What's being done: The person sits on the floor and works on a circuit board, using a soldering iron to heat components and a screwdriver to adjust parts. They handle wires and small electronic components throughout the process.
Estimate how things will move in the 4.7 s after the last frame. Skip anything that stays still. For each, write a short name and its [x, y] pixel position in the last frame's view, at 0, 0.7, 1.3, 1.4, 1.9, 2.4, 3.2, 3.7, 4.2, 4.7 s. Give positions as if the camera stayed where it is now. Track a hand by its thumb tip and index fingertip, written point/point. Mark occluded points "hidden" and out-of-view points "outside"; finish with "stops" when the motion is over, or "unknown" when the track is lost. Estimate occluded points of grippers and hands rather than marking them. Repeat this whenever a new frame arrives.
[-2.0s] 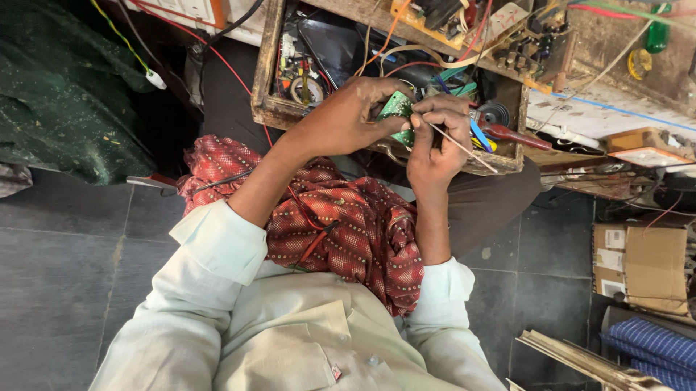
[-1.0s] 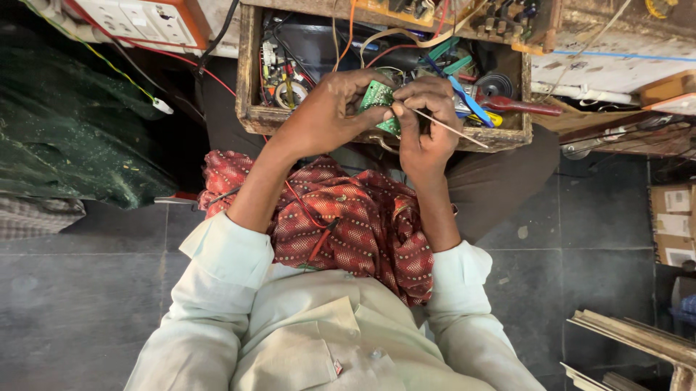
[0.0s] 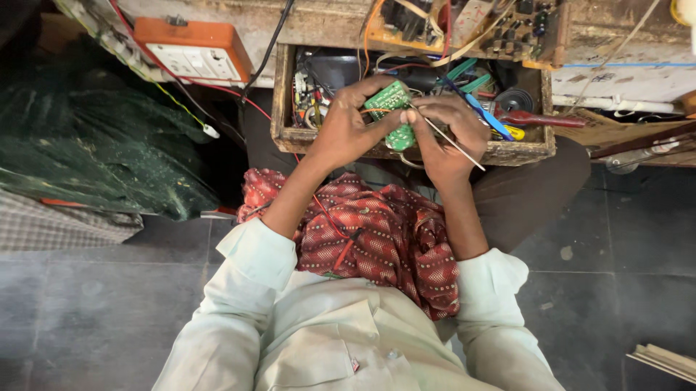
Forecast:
green circuit board: [393, 112] [411, 116] [415, 120] stops
thin flat metal tool: [446, 138] [466, 155] [469, 158] [469, 158] [468, 156] [470, 157] stops
left hand: [406, 117]/[401, 92] [423, 125]/[429, 94] [424, 129]/[430, 100] [425, 130]/[431, 101] [424, 128]/[430, 100] [425, 129]/[432, 99] [424, 128]/[428, 95] [425, 128]/[430, 91] [425, 130]/[433, 97] [425, 131]/[434, 99]
right hand: [410, 111]/[423, 110] [437, 122]/[444, 115] [438, 127]/[447, 120] [437, 128]/[447, 120] [439, 125]/[447, 119] [441, 126]/[448, 120] stops

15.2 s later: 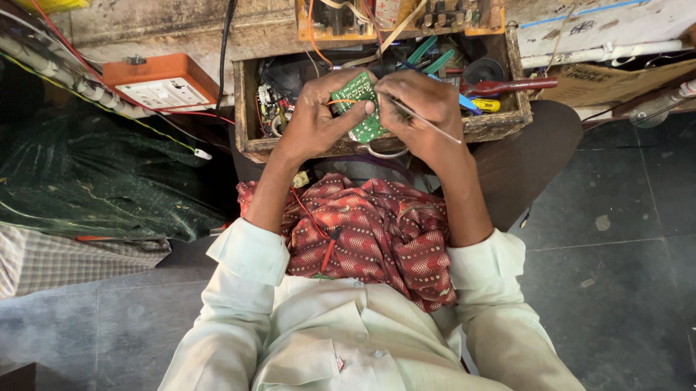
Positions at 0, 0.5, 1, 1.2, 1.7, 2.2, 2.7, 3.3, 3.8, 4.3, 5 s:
thin flat metal tool: [422, 118] [422, 127] [414, 126] [411, 129] [410, 131] [411, 128] [404, 135] [412, 129] [405, 137] [412, 129] [402, 135]

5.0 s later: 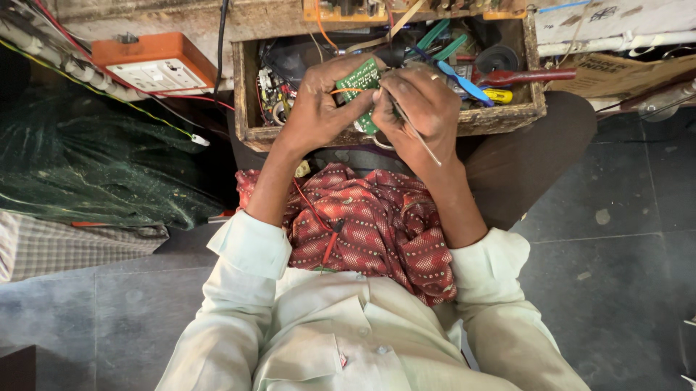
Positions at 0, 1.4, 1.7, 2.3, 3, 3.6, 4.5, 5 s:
green circuit board: [360, 93] [362, 93] [359, 94] [354, 92] [354, 95] [354, 97] [351, 95] [338, 101]
thin flat metal tool: [414, 130] [432, 119] [550, 44] hidden hidden hidden hidden hidden
blue toothbrush: [454, 75] [454, 75] [454, 75] [454, 75] [540, 87] [439, 51] [456, 53] [361, 60]
left hand: [377, 96]/[379, 61] [374, 94]/[374, 59] [367, 95]/[370, 64] [365, 94]/[366, 59] [366, 98]/[370, 66] [364, 101]/[367, 60] [361, 98]/[368, 64] [339, 102]/[353, 64]
right hand: [379, 89]/[385, 78] [392, 82]/[397, 69] outside/[545, 10] [515, 42]/[532, 35] [591, 50]/[575, 64] [460, 38]/[464, 40] [505, 49]/[510, 50] [372, 106]/[382, 85]

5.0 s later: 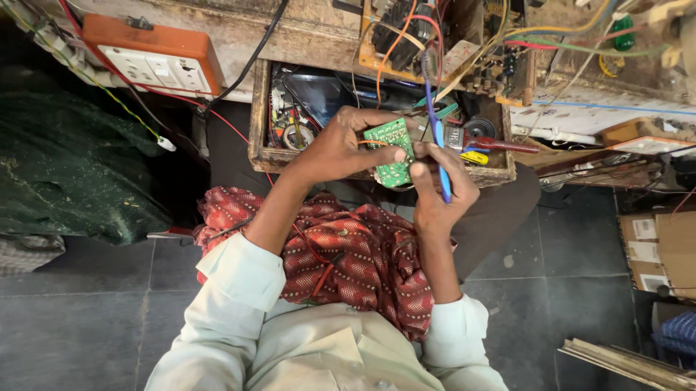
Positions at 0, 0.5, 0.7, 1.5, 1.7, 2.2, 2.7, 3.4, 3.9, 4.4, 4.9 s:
thin flat metal tool: hidden hidden hidden hidden hidden hidden hidden [568, 81] [525, 191] [471, 166] [450, 173]
blue toothbrush: [437, 128] [428, 125] [427, 125] [427, 129] [424, 128] [495, 179] [484, 131] stops
left hand: [401, 156]/[412, 124] [392, 158]/[404, 129] [393, 159]/[405, 128] [395, 158]/[406, 131] [395, 157]/[405, 132] [394, 152]/[399, 132] [398, 155]/[400, 140] [406, 154]/[410, 134] [408, 156]/[411, 136] stops
right hand: [419, 162]/[432, 147] [410, 168]/[428, 149] [410, 168]/[428, 150] [409, 171]/[427, 152] [409, 170]/[426, 151] [508, 174]/[501, 162] [580, 87]/[590, 85] [576, 98]/[579, 97] [530, 194]/[528, 182] [481, 159]/[479, 147] [431, 163]/[437, 148]

